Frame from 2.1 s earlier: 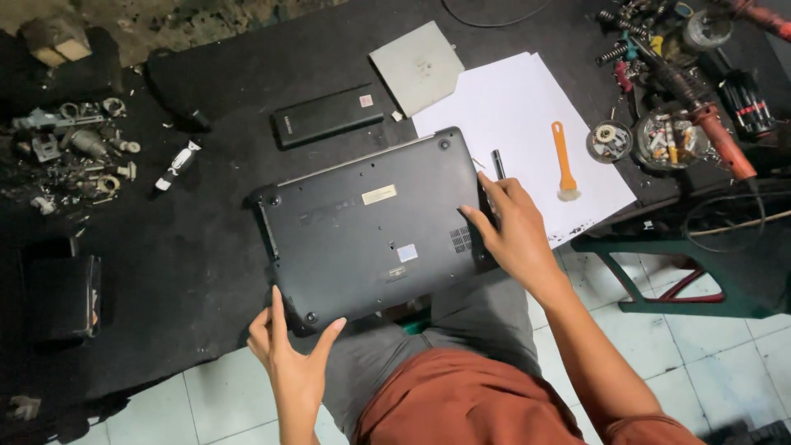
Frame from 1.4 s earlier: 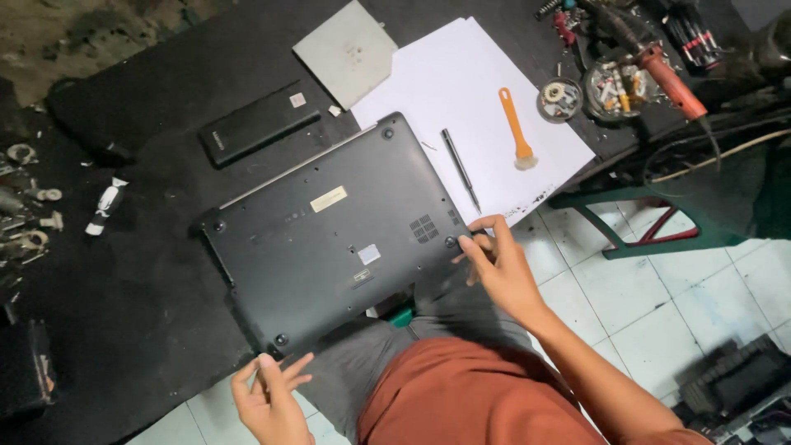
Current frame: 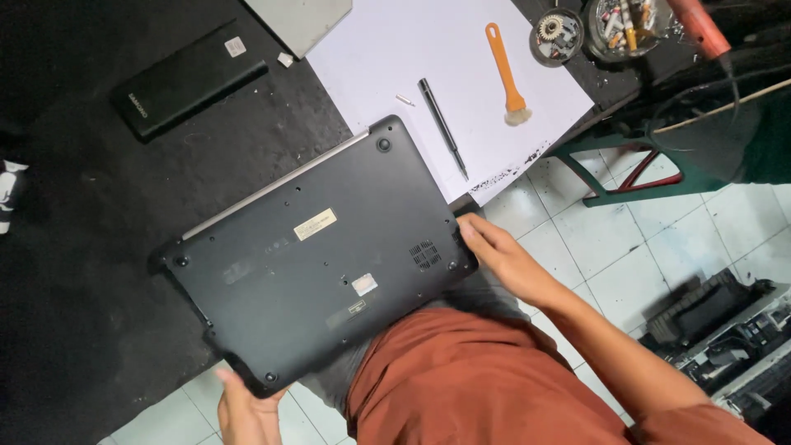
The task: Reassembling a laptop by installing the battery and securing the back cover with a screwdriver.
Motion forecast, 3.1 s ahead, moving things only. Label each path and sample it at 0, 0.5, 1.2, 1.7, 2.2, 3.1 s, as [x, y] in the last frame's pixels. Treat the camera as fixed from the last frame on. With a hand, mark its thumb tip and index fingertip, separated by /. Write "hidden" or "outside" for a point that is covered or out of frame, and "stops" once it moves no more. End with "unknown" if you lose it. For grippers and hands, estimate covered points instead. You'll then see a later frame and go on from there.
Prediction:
dark gray laptop: [321, 256] [325, 255] [333, 272] [326, 268] [332, 248] [304, 247]
left hand: [218, 371]/[250, 351] [231, 364]/[248, 338] [252, 379]/[246, 357] [214, 368]/[225, 341] [192, 347]/[211, 326] [70, 436]/[196, 325]
right hand: [464, 228]/[448, 244] [465, 237]/[456, 225] [454, 162]/[441, 190] [427, 140]/[418, 162] [403, 156]/[391, 111] [362, 303]/[360, 289]

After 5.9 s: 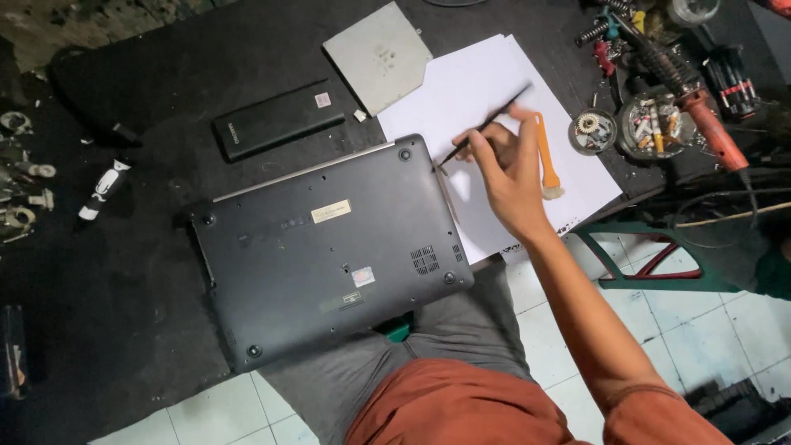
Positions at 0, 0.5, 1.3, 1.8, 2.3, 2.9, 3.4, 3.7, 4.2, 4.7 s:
slim black screwdriver: [484, 125] [445, 105] [447, 112] [451, 107] [450, 110] [448, 112] [451, 113] [446, 120] [447, 119] [449, 114]
left hand: [415, 424]/[416, 413] [341, 292]/[343, 276] [274, 244]/[224, 204] [274, 245]/[223, 204] [274, 246]/[222, 204] [274, 246]/[223, 203] [273, 243]/[238, 201] stops
right hand: [476, 135]/[493, 114] [428, 121]/[480, 74] [431, 132]/[475, 81] [431, 130]/[481, 75] [429, 131]/[481, 71] [429, 131]/[481, 78] [429, 130]/[482, 78] [424, 136]/[480, 81] [424, 136]/[482, 77] [423, 136]/[485, 73]

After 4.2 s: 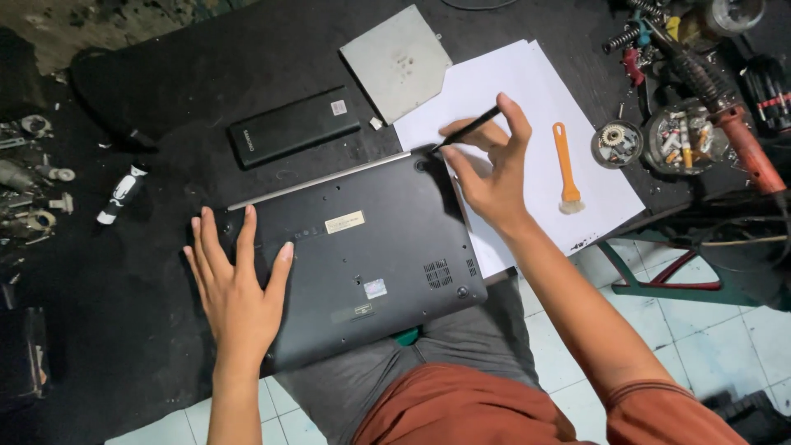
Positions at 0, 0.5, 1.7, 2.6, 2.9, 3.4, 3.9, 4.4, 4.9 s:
slim black screwdriver: [467, 130] [469, 124] [522, 174] [513, 237] [511, 239] [506, 240] stops
right hand: [442, 144]/[507, 88] [441, 144]/[510, 83] [486, 187]/[575, 143] [482, 248]/[552, 218] [487, 250]/[547, 225] [488, 250]/[543, 224] [485, 245]/[537, 230] [486, 246]/[542, 223] [476, 249]/[540, 226]

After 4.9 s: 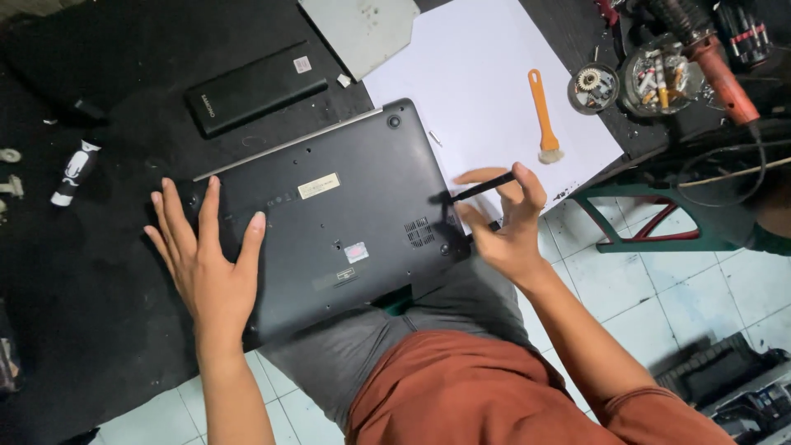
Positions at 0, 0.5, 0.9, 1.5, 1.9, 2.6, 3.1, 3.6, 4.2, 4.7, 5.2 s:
slim black screwdriver: [482, 188] [486, 190] [486, 188] [491, 189] [518, 219] [507, 238] [507, 234] [510, 227] [507, 230] [442, 253] [445, 254]
right hand: [456, 202]/[516, 166] [467, 201]/[526, 166] [463, 201]/[525, 168] [469, 201]/[530, 172] [488, 229]/[562, 201] [478, 251]/[542, 227] [482, 245]/[546, 217] [486, 241]/[547, 207] [480, 242]/[546, 207] [425, 266]/[473, 235] [425, 268]/[473, 241]

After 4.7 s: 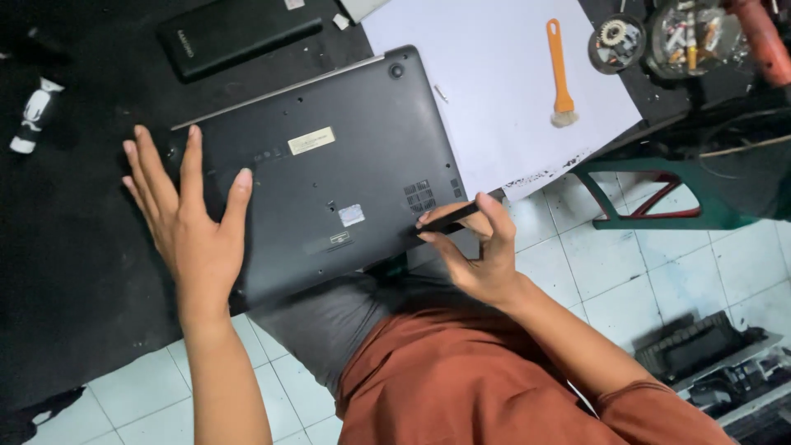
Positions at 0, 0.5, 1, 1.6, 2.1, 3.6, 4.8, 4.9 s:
slim black screwdriver: [447, 219] [450, 220] [447, 227] [447, 221] [447, 222] [324, 209] [326, 204] [324, 198]
right hand: [427, 232]/[484, 198] [427, 235]/[484, 205] [422, 239]/[482, 215] [427, 236]/[481, 206] [431, 231]/[480, 199] [330, 200]/[312, 190] [349, 193]/[308, 215] [340, 204]/[310, 219]

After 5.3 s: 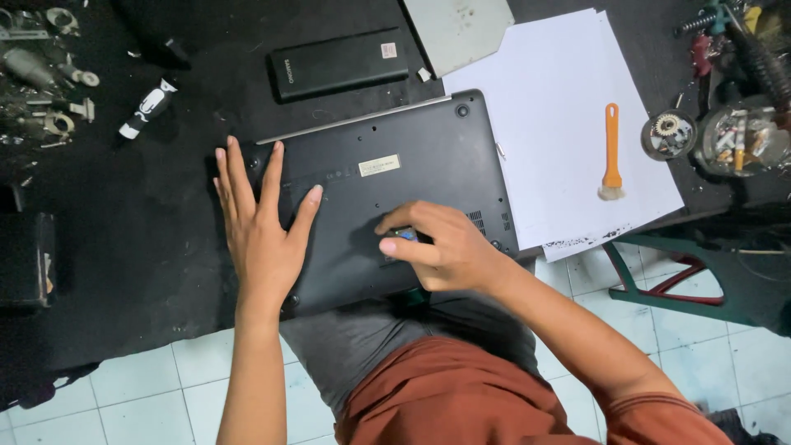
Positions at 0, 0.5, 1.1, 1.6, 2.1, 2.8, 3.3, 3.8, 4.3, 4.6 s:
slim black screwdriver: [388, 236] [389, 234] [437, 193] [386, 88] [375, 110] [375, 112] [379, 110] [384, 105] [377, 109] [393, 101]
right hand: [402, 235]/[379, 250] [405, 233]/[381, 248] [410, 198]/[470, 176] [373, 105]/[390, 50] [371, 122]/[362, 85] [373, 121]/[359, 84] [376, 122]/[370, 82] [375, 120]/[379, 76] [371, 125]/[367, 79] [379, 118]/[405, 64]

